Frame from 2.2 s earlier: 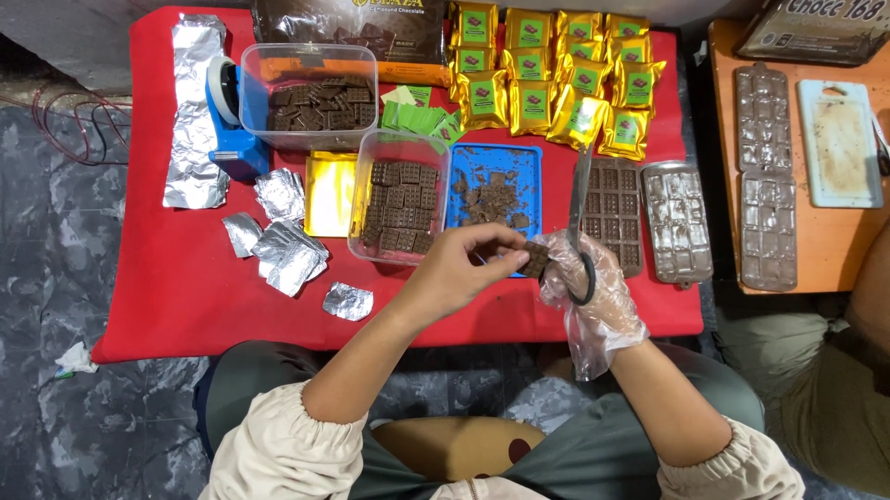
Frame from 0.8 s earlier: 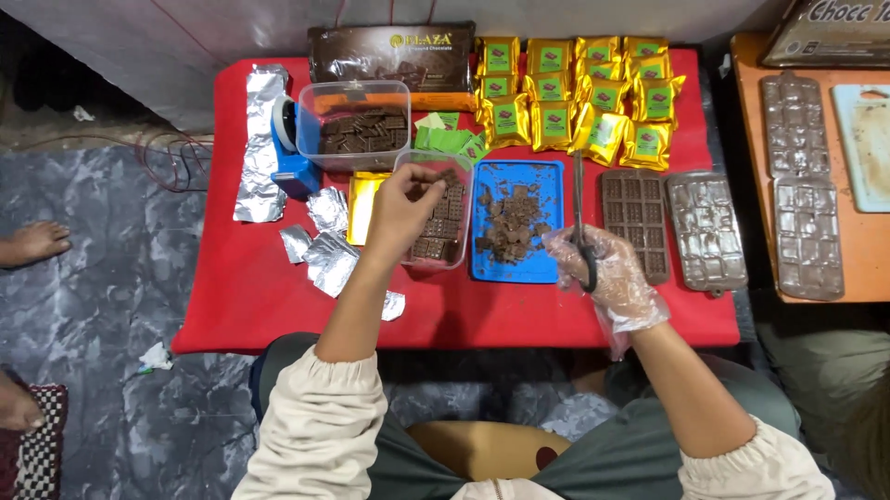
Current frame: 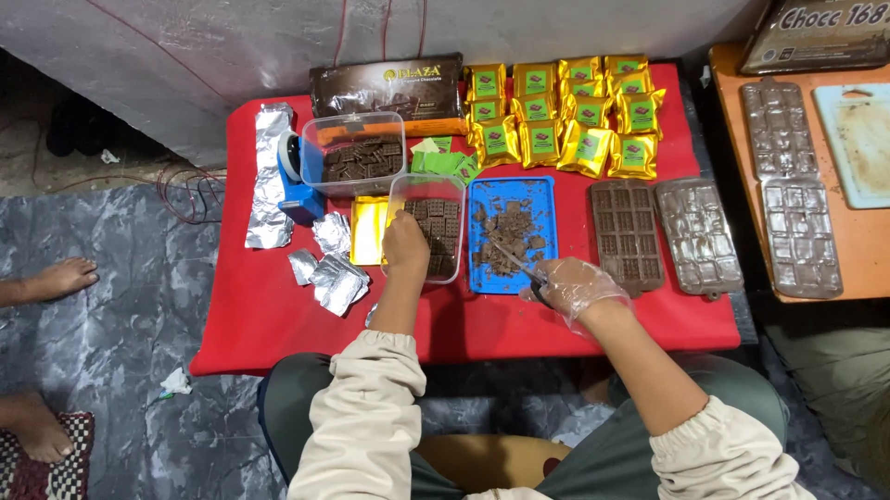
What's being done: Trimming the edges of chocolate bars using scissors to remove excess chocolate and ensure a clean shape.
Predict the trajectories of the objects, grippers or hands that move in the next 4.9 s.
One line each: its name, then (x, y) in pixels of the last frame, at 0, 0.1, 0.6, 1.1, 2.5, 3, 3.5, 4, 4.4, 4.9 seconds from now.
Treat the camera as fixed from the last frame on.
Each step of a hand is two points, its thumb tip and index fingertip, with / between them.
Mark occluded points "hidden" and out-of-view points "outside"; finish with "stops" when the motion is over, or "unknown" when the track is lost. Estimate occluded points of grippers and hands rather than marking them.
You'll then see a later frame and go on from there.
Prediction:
black-handled scissors: (526, 269) (532, 266) (513, 270) (513, 268) (522, 263) (515, 249) (525, 263) stops
left hand: (406, 229)/(404, 225) (404, 235)/(406, 232) (444, 251)/(416, 229) (435, 252)/(411, 238) (491, 302)/(490, 269) (494, 316)/(487, 287) (490, 322)/(482, 296) stops
right hand: (538, 293)/(532, 284) (546, 286)/(543, 279) (529, 297)/(531, 280) (524, 298)/(529, 282) (531, 286)/(528, 283) (504, 241)/(506, 238) (520, 222)/(519, 222) (516, 221)/(513, 216) (513, 222)/(510, 219) (507, 233)/(523, 236)

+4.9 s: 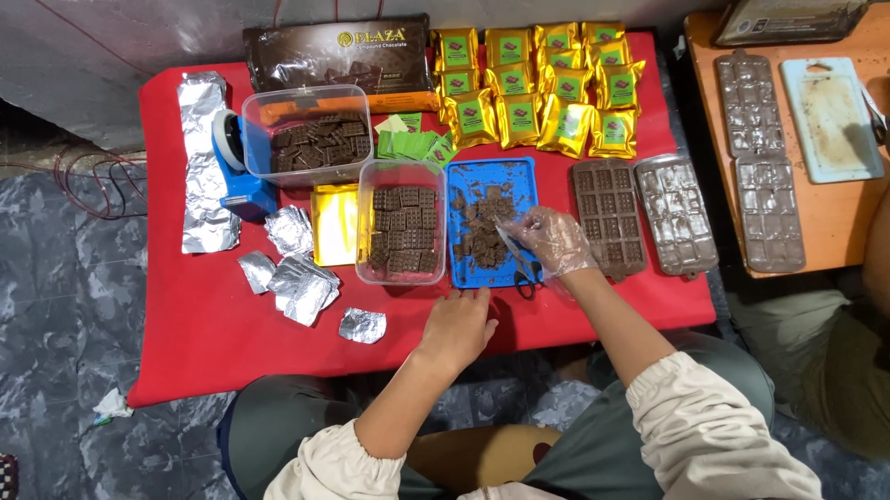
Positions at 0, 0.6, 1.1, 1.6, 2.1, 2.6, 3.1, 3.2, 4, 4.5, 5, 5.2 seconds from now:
brown silicone chocolate mold: (608, 217) (608, 217) (608, 217) (613, 213) (609, 214) (614, 202) (519, 217) (514, 232) (447, 211) (432, 212) (436, 214) (442, 217)
left hand: (493, 324)/(482, 298) (494, 324)/(483, 296) (492, 304)/(482, 279) (494, 304)/(484, 277) (497, 312)/(486, 281) (509, 293)/(499, 259) (505, 229)/(508, 219) (504, 233)/(502, 226) (462, 238)/(456, 228) (447, 224)/(441, 213) stops
right hand: (506, 227)/(521, 229) (509, 222)/(507, 210) (547, 226)/(546, 229) (616, 245)/(646, 209) (615, 247)/(645, 193) (611, 193)/(628, 185) (536, 226)/(544, 214) (523, 224)/(536, 212) (493, 236)/(501, 220) (528, 206)/(527, 191) (494, 239)/(494, 222) (499, 233)/(505, 218)

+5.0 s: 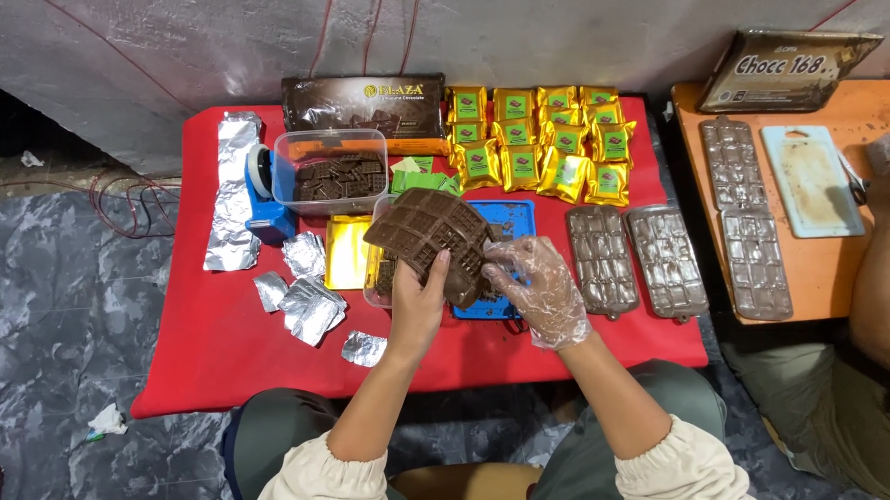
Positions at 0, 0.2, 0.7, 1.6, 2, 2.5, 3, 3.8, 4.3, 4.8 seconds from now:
brown silicone chocolate mold: (434, 242) (439, 245) (438, 246) (447, 239) (451, 242) (447, 242) (451, 252) (449, 239) (476, 247) (490, 258)
left hand: (447, 251)/(441, 237) (443, 251)/(439, 236) (456, 259)/(447, 247) (463, 278)/(453, 268) (464, 269)/(457, 261) (465, 256)/(459, 256) (463, 257)/(466, 272) (463, 249)/(461, 253) (470, 275)/(473, 250) (466, 258)/(469, 244)
right hand: (485, 265)/(485, 249) (491, 260)/(496, 247) (481, 261)/(489, 243) (476, 268)/(480, 254) (515, 241)/(519, 232) (476, 280)/(473, 268) (474, 294)/(468, 280) (491, 260)/(495, 253) (528, 235)/(534, 216) (509, 247)/(518, 232)

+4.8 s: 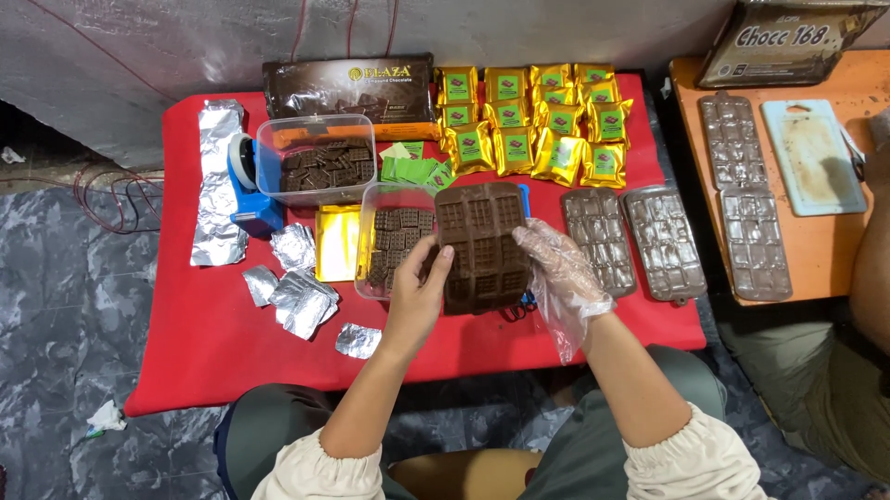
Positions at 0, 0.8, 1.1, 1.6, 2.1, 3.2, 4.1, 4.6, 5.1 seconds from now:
brown silicone chocolate mold: (481, 247) (466, 271) (461, 243) (467, 236) (467, 249) (466, 250) (471, 258) (485, 279) (484, 283)
left hand: (455, 248)/(459, 233) (455, 261)/(446, 292) (452, 262)/(460, 265) (457, 265)/(466, 254) (479, 268)/(466, 252) (465, 265)/(462, 254) (476, 270)/(470, 259) (488, 287)/(486, 274) (479, 277)/(485, 255)
right hand: (500, 236)/(510, 219) (488, 254)/(494, 223) (492, 258)/(491, 235) (487, 261)/(493, 214) (510, 234)/(505, 224) (508, 233)/(501, 226) (494, 236)/(500, 221) (489, 253)/(499, 223) (510, 229)/(507, 226)

